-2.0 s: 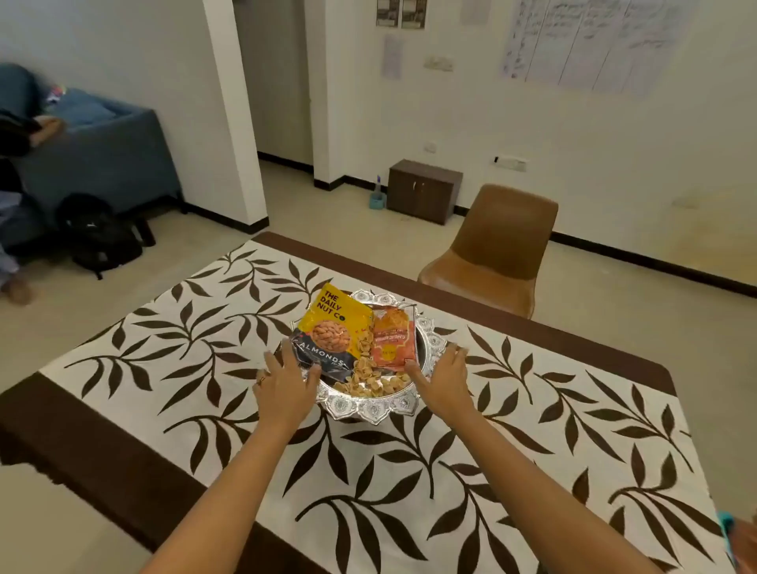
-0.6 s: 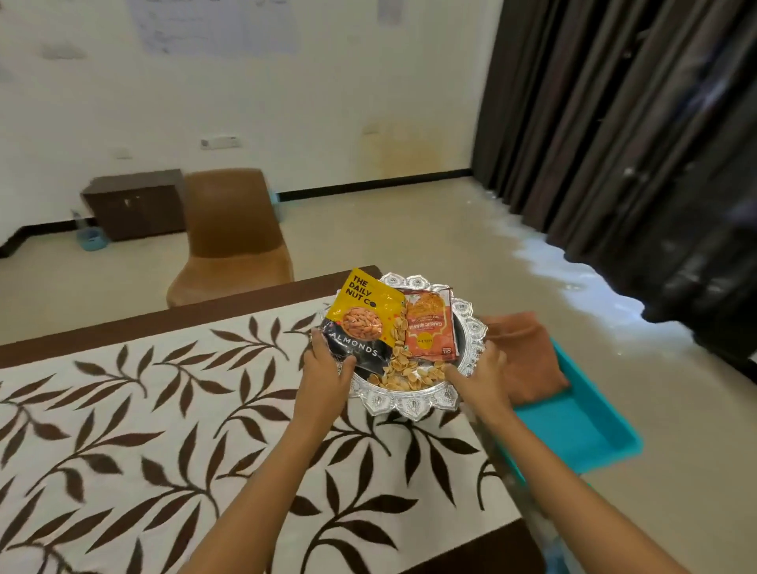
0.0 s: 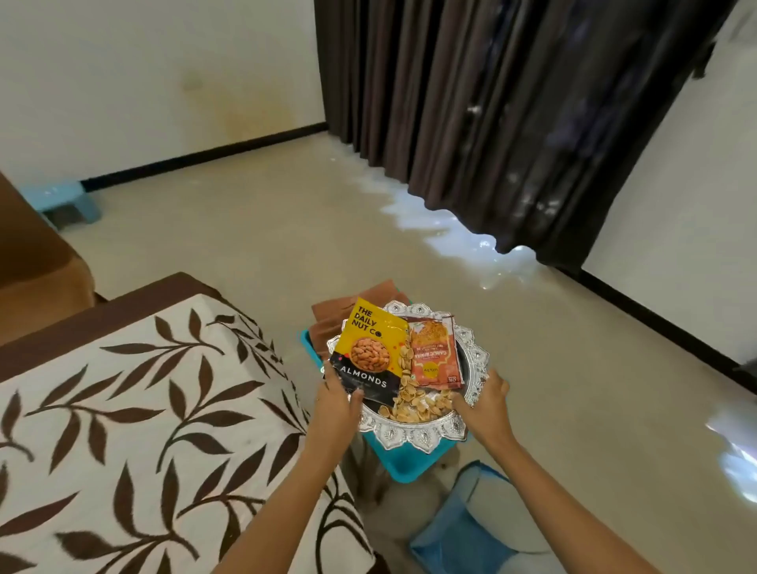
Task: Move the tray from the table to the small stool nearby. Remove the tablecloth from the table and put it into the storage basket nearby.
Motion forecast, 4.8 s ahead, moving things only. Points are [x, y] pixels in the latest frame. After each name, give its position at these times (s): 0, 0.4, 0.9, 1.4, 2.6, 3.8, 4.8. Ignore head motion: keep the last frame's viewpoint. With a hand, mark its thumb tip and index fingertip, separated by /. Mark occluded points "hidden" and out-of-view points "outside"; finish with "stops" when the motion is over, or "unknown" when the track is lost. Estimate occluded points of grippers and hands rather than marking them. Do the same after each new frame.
silver tray with snacks: [407, 374] [416, 399] [416, 401] [413, 385] [413, 385] hidden hidden
brown and white leaf-patterned tablecloth: [130, 438] [130, 438] [130, 438] [130, 438] outside outside outside
left hand: [360, 386]/[332, 357] [382, 409]/[352, 382] [378, 413]/[351, 373] [185, 491]/[158, 460] outside outside outside
right hand: [453, 395]/[471, 364] [454, 401]/[469, 381] [442, 408]/[469, 383] [249, 496]/[270, 422] outside outside outside

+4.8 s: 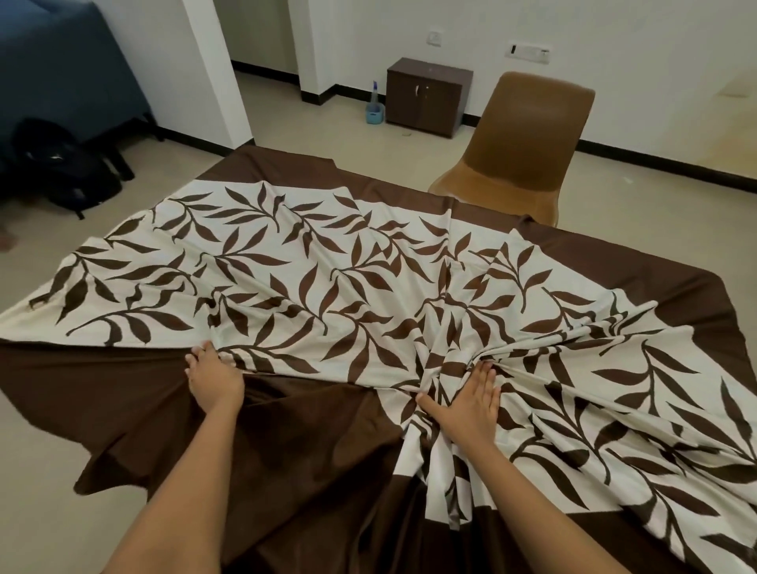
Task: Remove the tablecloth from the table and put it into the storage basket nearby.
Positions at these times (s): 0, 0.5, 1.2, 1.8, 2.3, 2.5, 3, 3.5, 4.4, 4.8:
brown and white leaf-patterned tablecloth: [414, 343] [393, 342] [378, 346] [395, 350] [405, 361] [405, 360] [426, 355] [440, 353] [468, 335] [459, 341]
left hand: [224, 360]/[206, 345] [207, 378]/[206, 366] [181, 405]/[123, 401] [336, 401]/[333, 389] [304, 388]/[245, 364] [331, 386]/[298, 356] [417, 362]/[403, 361] [426, 327]/[382, 310] [490, 283]/[466, 236] [469, 308]/[459, 285]
right hand: [416, 391]/[486, 361] [413, 391]/[477, 362] [395, 398]/[459, 367] [400, 407]/[456, 374] [402, 406]/[456, 373] [404, 404]/[459, 373] [429, 402]/[440, 375] [537, 353]/[596, 365] [451, 409]/[529, 386] [506, 381]/[552, 330]

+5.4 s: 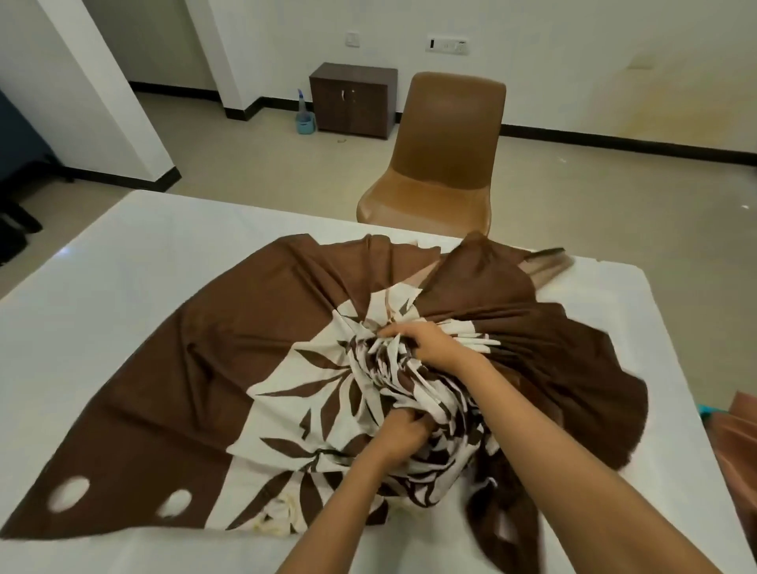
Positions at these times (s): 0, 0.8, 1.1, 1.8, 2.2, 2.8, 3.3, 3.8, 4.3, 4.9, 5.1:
brown and white leaf-patterned tablecloth: [378, 385] [401, 372] [401, 395] [422, 413] [425, 398] [418, 390] [448, 426] [620, 570] outside outside outside
left hand: [440, 412]/[445, 399] [360, 315]/[332, 317] [372, 326]/[371, 353] [444, 346]/[388, 276] [395, 350]/[408, 333] [418, 367]/[411, 333] [481, 389]/[467, 374] outside outside outside outside
right hand: [408, 352]/[381, 330] [405, 329]/[443, 310] [407, 379]/[393, 342] [382, 466]/[371, 393] [432, 403]/[403, 404] [436, 340]/[469, 319] [492, 387]/[508, 361] outside unknown

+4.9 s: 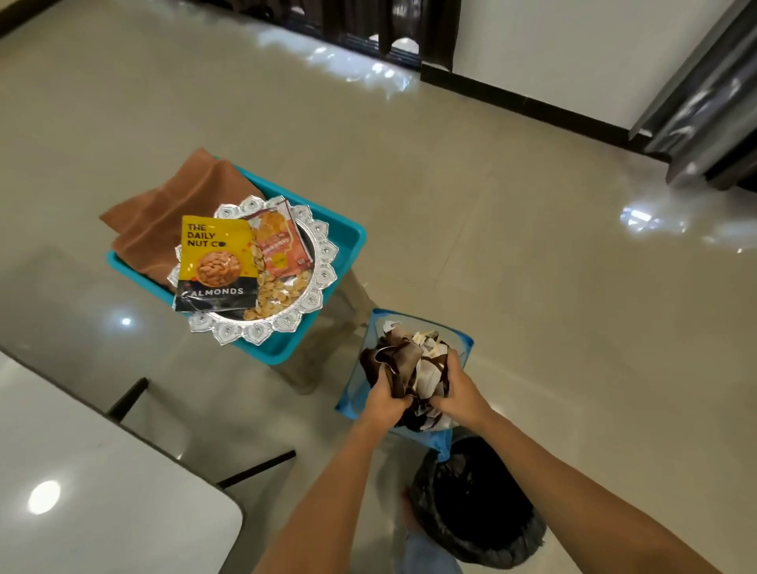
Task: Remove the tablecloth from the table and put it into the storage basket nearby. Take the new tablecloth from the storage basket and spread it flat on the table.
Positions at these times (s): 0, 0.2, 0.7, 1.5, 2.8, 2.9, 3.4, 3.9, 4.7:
brown and white leaf-patterned tablecloth: [410, 373] [404, 376] [402, 388] [402, 388] hidden hidden hidden hidden hidden
orange-brown tablecloth: [172, 213] [172, 213] [172, 213] [172, 213] [198, 228] [195, 222] [77, 119] outside outside
left hand: [409, 400]/[397, 366] [414, 402]/[400, 365] [380, 384]/[376, 360] [79, 325]/[86, 305] [155, 260]/[136, 260] [151, 253]/[127, 251] [39, 194]/outside outside outside
right hand: [424, 398]/[433, 349] [426, 395]/[428, 348] [402, 385]/[399, 354] [123, 313]/[113, 282] [165, 215]/[152, 208] [162, 207]/[149, 202] outside unknown

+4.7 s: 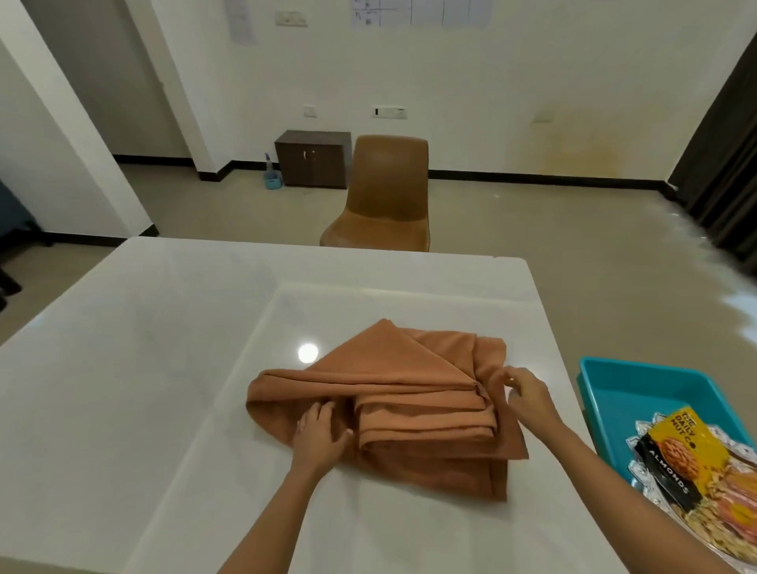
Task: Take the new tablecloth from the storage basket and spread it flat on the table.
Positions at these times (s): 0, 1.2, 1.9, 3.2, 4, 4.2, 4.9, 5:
orange-brown tablecloth: [396, 405] [404, 381] [400, 354] [413, 361] [410, 357] [383, 358] [339, 384] [331, 389]
left hand: [352, 426]/[334, 400] [375, 403]/[354, 395] [379, 414]/[337, 375] [292, 392]/[280, 380] [302, 360]/[305, 371] [240, 370]/[242, 378] unknown
right hand: [501, 389]/[492, 387] [416, 378]/[454, 347] [418, 245]/[407, 226] [317, 415]/[320, 365] [369, 337]/[363, 337] [387, 306]/[374, 312] unknown

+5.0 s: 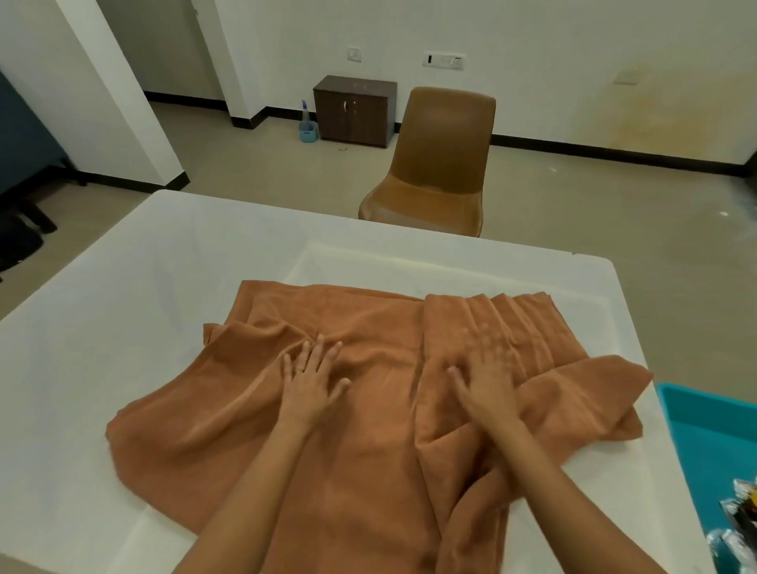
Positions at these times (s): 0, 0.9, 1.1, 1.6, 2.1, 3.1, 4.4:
orange-brown tablecloth: [378, 408] [389, 410] [389, 404] [385, 380] [405, 374] [411, 361] [398, 421]
left hand: [346, 373]/[328, 340] [258, 370]/[215, 344] [318, 354]/[287, 331] [333, 329]/[304, 305] [377, 368]/[348, 341] [393, 287]/[397, 274] [270, 534]/[259, 517]
right hand: [456, 362]/[476, 329] [557, 399]/[596, 386] [503, 392]/[526, 362] [462, 372]/[481, 333] [504, 370]/[517, 337] [526, 300]/[521, 301] outside/[586, 561]

